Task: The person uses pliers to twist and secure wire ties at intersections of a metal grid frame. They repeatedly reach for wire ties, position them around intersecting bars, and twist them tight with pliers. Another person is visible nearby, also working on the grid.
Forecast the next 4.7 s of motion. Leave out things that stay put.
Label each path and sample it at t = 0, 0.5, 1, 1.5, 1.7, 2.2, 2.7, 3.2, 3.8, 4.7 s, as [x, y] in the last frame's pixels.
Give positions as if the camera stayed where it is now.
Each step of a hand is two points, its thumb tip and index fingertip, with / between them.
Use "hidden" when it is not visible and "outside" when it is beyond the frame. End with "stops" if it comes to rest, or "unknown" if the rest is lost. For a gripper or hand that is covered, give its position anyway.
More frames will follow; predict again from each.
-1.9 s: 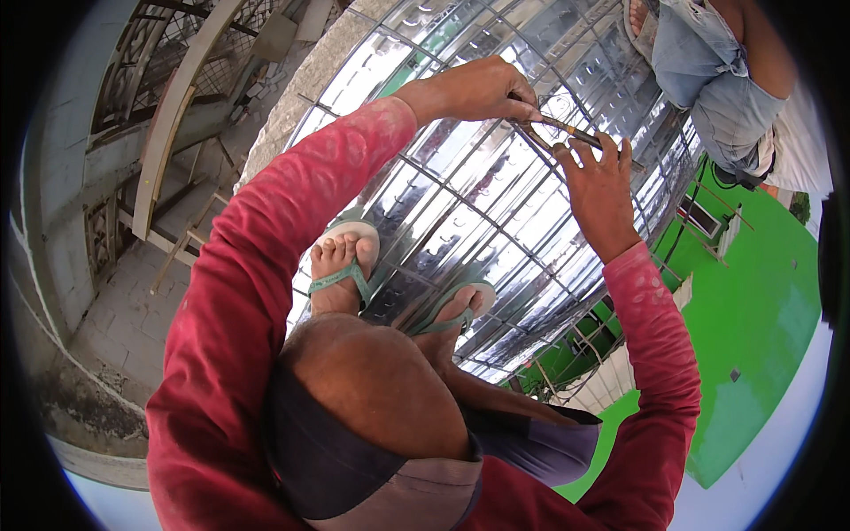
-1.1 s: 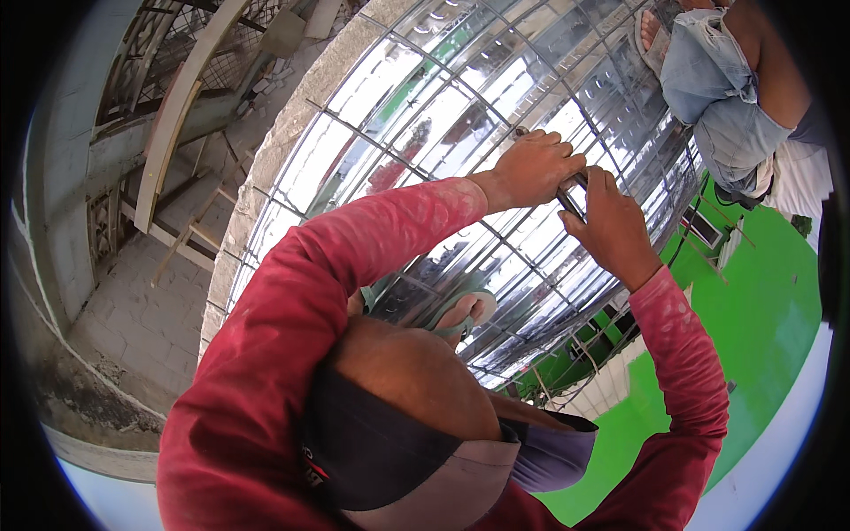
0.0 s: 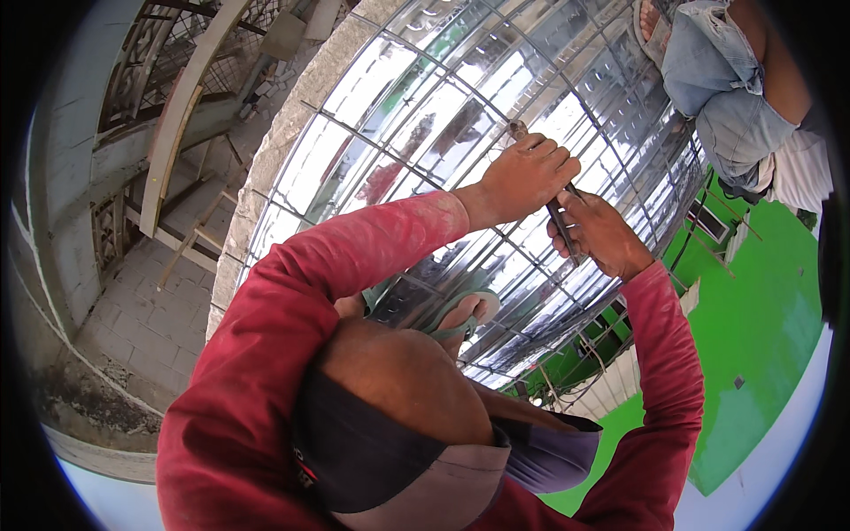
steel pliers with black and orange handles: [550, 189] [562, 172] [560, 178] [562, 172] [562, 172] [559, 177] [557, 174] [525, 214] [473, 241] [504, 212]
left hand: [557, 183]/[566, 171] [567, 175]/[579, 166] [575, 180]/[584, 171] [580, 187]/[587, 176] [582, 180]/[588, 171] [577, 190]/[580, 181] [566, 204]/[574, 193] [536, 226]/[537, 221] [437, 93]/[456, 91] [324, 80]/[323, 81]
right hand: [562, 193]/[556, 211] [569, 205]/[584, 204] [586, 204]/[604, 186] [583, 197]/[600, 178] [577, 207]/[604, 184] [574, 208]/[602, 197] [573, 211]/[590, 206] [562, 230]/[533, 243] [494, 294]/[488, 289] [494, 262]/[510, 245]

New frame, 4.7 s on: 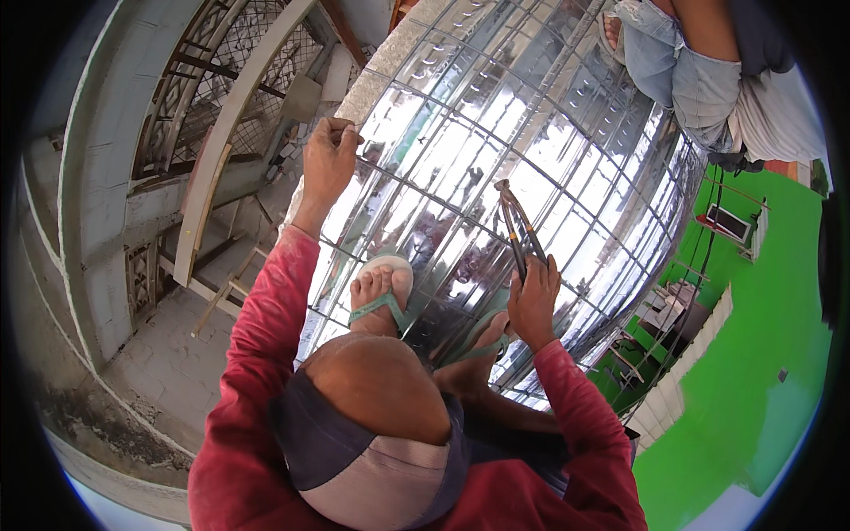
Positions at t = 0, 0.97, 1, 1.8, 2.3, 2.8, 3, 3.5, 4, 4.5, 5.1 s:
steel pliers with black and orange handles: [519, 232] [507, 240] [507, 240] [507, 240] [507, 240] [507, 240] [507, 240] [507, 240] [507, 240] [510, 223] [469, 119]
small coil of dark tie wire: [340, 137] [355, 98] [355, 98] [364, 89] [365, 73] [434, 17] [332, 36] [377, 106] [385, 87] [379, 89] [381, 94]
left hand: [348, 127]/[347, 128] [375, 94]/[376, 93] [374, 94]/[376, 93] [372, 93]/[371, 89] [367, 78]/[366, 77] [438, 20]/[429, 15] [350, 29]/[353, 25] [390, 98]/[388, 83] [399, 85]/[387, 82] [396, 85]/[385, 78] [393, 96]/[387, 83]
right hand: [515, 277]/[528, 260] [403, 91]/[401, 83] [404, 91]/[401, 82] [399, 83]/[406, 80] [403, 90]/[397, 85] [392, 91]/[389, 84] [389, 89]/[395, 89] [398, 95]/[403, 98] [405, 71]/[400, 53] [501, 256]/[514, 231] [478, 159]/[473, 134]

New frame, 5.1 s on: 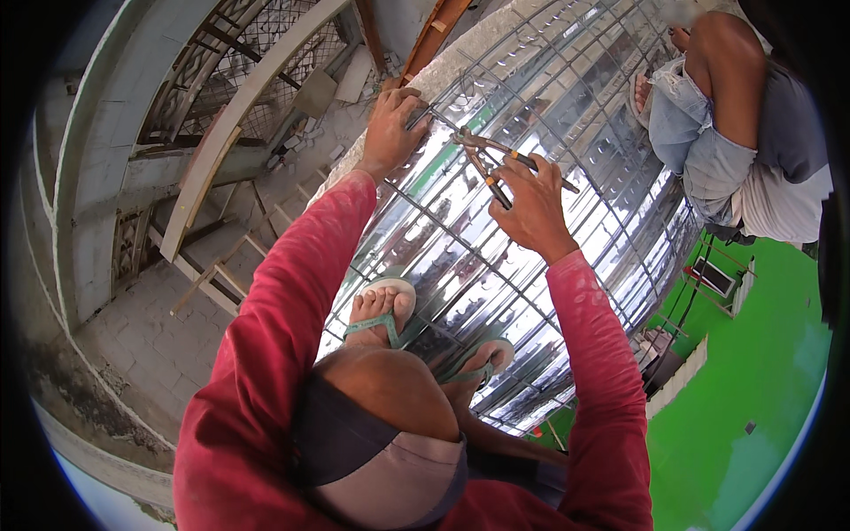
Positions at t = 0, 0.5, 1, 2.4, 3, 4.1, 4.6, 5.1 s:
steel pliers with black and orange handles: [497, 162] [479, 121] [474, 139] [476, 90] [490, 130] [475, 101] [480, 125] [482, 131]
small coil of dark tie wire: [414, 118] [414, 121] [415, 120] [294, 301] stops
left hand: [426, 122]/[422, 108] [427, 123]/[425, 111] [430, 124]/[427, 109] [279, 285]/[270, 277] stops
right hand: [498, 202]/[498, 177] [488, 148]/[481, 130] [473, 168]/[485, 132] [495, 85]/[480, 68] [513, 158]/[526, 128] [505, 107]/[484, 87] [490, 123]/[514, 135] [510, 160]/[520, 125]

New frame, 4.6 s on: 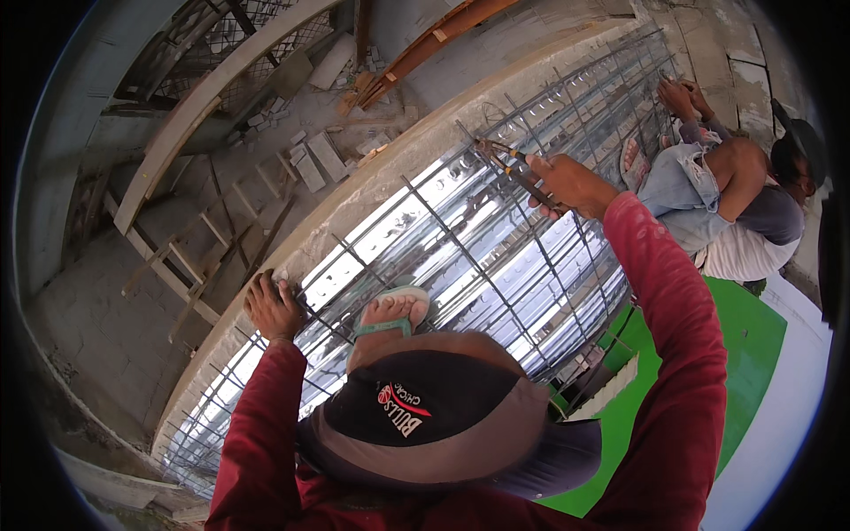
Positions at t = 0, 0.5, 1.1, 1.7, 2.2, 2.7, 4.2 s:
steel pliers with black and orange handles: [515, 167] [515, 172] [552, 210] [562, 332] [527, 310] [508, 313] [509, 316]
left hand: [285, 282]/[270, 270] [284, 279]/[269, 268] [278, 274]/[263, 266] [510, 299]/[514, 285] [490, 277]/[476, 285] [524, 290]/[517, 281] [510, 264]/[511, 261]
right hand: [530, 171]/[540, 181] [534, 202]/[548, 175] [567, 229]/[555, 234] [553, 356]/[540, 346] [516, 337]/[513, 325] [497, 333]/[503, 318] [533, 281]/[540, 276]

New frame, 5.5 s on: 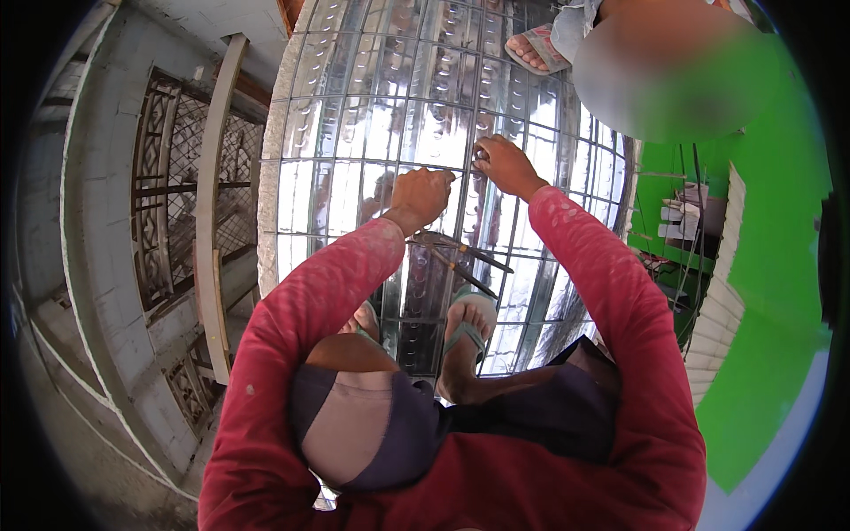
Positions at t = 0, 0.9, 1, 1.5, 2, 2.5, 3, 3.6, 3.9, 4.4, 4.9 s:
left hand: [445, 185]/[449, 182] [461, 175]/[451, 169] [469, 168]/[463, 158] [509, 147]/[506, 149] [559, 164]/[557, 161] [372, 133]/[371, 133] [305, 188]/[305, 186] [304, 197]/[302, 194] stops
right hand: [480, 162]/[482, 150] [474, 174]/[482, 167] [474, 172]/[482, 165] [472, 185]/[468, 172] [482, 171]/[482, 165] [486, 164]/[477, 155] [473, 158]/[474, 155] [475, 158]/[474, 153] [481, 166]/[475, 160] [476, 158]/[480, 152] [473, 161]/[476, 155]

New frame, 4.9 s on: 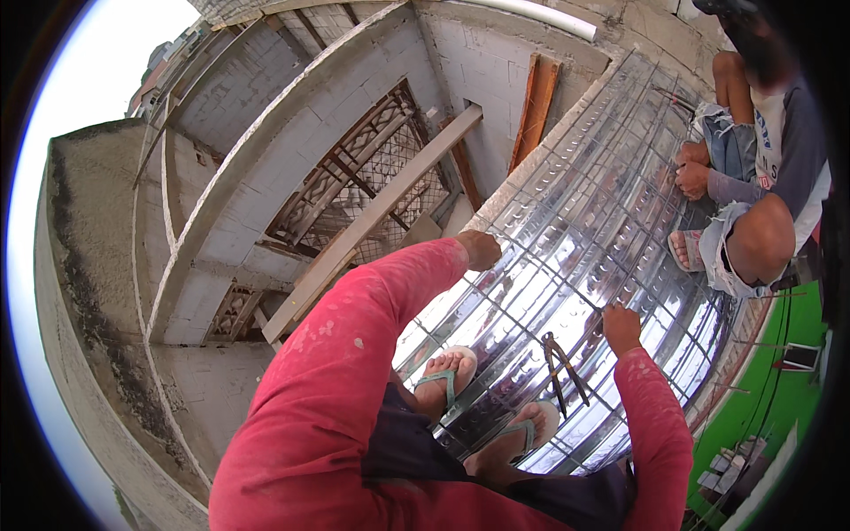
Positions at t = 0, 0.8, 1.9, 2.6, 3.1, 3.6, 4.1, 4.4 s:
steel pliers with black and orange handles: [560, 369] [560, 369] [560, 369] [567, 372] [638, 340] [633, 331] [625, 327] [626, 340]
left hand: [487, 261]/[484, 259] [483, 266]/[481, 265] [489, 266]/[487, 265] [490, 246]/[488, 246] [475, 255]/[471, 239] stops
right hand: [607, 317]/[612, 314] [608, 326]/[610, 327] [600, 317]/[608, 305] [560, 384]/[566, 375] [628, 374]/[633, 358] [641, 359]/[638, 351] [635, 339]/[635, 347] [628, 361]/[635, 356]

